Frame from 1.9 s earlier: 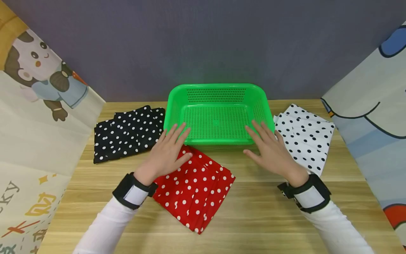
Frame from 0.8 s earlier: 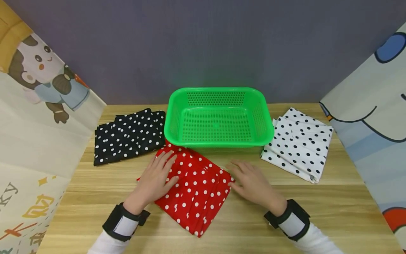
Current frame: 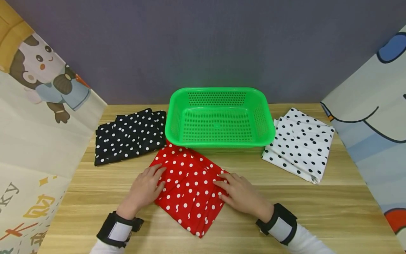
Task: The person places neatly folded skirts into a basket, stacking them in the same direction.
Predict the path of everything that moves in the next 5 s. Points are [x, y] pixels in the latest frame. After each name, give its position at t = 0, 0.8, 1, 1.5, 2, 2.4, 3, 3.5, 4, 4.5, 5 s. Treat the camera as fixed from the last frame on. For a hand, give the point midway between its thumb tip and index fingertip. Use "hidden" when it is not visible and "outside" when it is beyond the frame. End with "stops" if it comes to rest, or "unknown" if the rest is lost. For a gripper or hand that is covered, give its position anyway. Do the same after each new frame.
red polka-dot skirt: [190, 188] [204, 187] [208, 187] [216, 187] [222, 185] stops
left hand: [165, 177] [177, 187] [180, 188] [189, 190] [197, 192] [197, 190] [190, 180] [190, 181] [190, 181] [194, 183] [192, 184]
right hand: [219, 192] [234, 185] [238, 183] [245, 181] [249, 178] [252, 175] [260, 174] [259, 177] [257, 178] [256, 176] [260, 177]

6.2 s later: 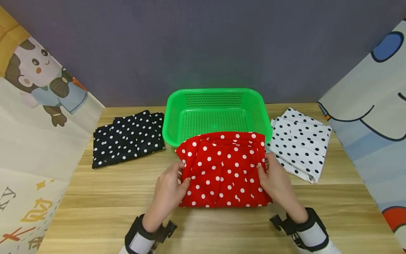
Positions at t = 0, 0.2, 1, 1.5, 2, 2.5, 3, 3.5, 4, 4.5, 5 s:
red polka-dot skirt: [223, 169] [222, 162] [222, 139] [221, 124] [220, 113] [218, 111] [217, 113] [217, 118] [218, 120] [218, 123] [218, 125]
left hand: [189, 174] [188, 166] [188, 139] [188, 121] [188, 110] [189, 110] [190, 114] [192, 118] stops
right hand: [263, 163] [262, 155] [259, 131] [258, 115] [256, 103] [251, 100] [247, 103] [245, 111] [244, 113] [240, 115] [239, 117]

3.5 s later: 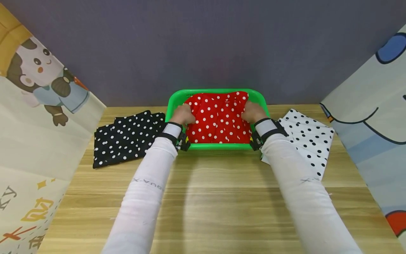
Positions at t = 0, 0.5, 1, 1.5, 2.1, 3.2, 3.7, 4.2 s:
left hand: [194, 118] [194, 118] [195, 119] [196, 120] [196, 116] [189, 138] [185, 154] [185, 164]
right hand: [247, 112] [245, 114] [241, 116] [241, 118] [243, 113] [251, 139] [262, 155] [281, 161]

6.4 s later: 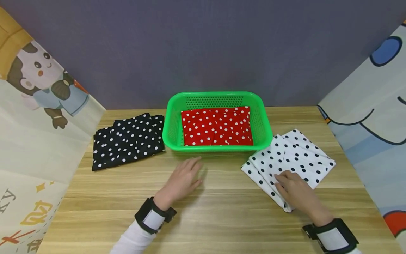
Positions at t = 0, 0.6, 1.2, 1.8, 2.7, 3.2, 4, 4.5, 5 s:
white polka-dot skirt: [289, 167] [277, 176] [271, 182] [270, 182] [252, 188] [238, 189] [222, 189] stops
left hand: [204, 173] [229, 185] [242, 192] [237, 193] [222, 192] [208, 189] [193, 189] [191, 185] [185, 177]
right hand: [279, 182] [264, 190] [255, 197] [280, 178] [284, 181] [271, 185] [254, 189] [254, 186] [261, 175]

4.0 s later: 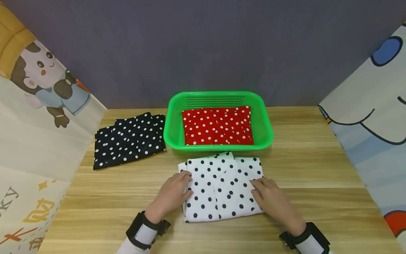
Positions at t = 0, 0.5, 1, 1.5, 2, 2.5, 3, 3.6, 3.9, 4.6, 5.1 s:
white polka-dot skirt: [223, 188] [222, 187] [222, 188] [222, 187] [222, 186] [221, 186] [222, 187] [222, 187] [223, 187] [223, 187] [223, 175]
left hand: [193, 188] [191, 184] [185, 176] [187, 175] [187, 179] [188, 178] [188, 178] [188, 179] [188, 180] [188, 180] [188, 171]
right hand: [255, 188] [255, 185] [261, 174] [259, 175] [259, 175] [256, 177] [255, 179] [258, 182] [261, 184] [262, 185] [263, 174]

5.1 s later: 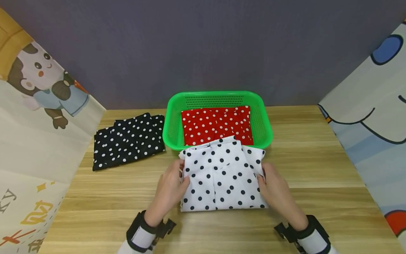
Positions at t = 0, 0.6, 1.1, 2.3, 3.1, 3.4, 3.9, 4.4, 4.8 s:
white polka-dot skirt: [223, 176] [222, 162] [221, 150] [220, 124] [217, 114] [216, 114] [217, 119] [218, 122] [218, 124]
left hand: [187, 171] [187, 156] [186, 145] [186, 114] [185, 105] [186, 105] [188, 109] [191, 108] [192, 110]
right hand: [263, 174] [261, 158] [260, 146] [258, 117] [251, 106] [248, 107] [246, 110] [248, 117] [247, 118]

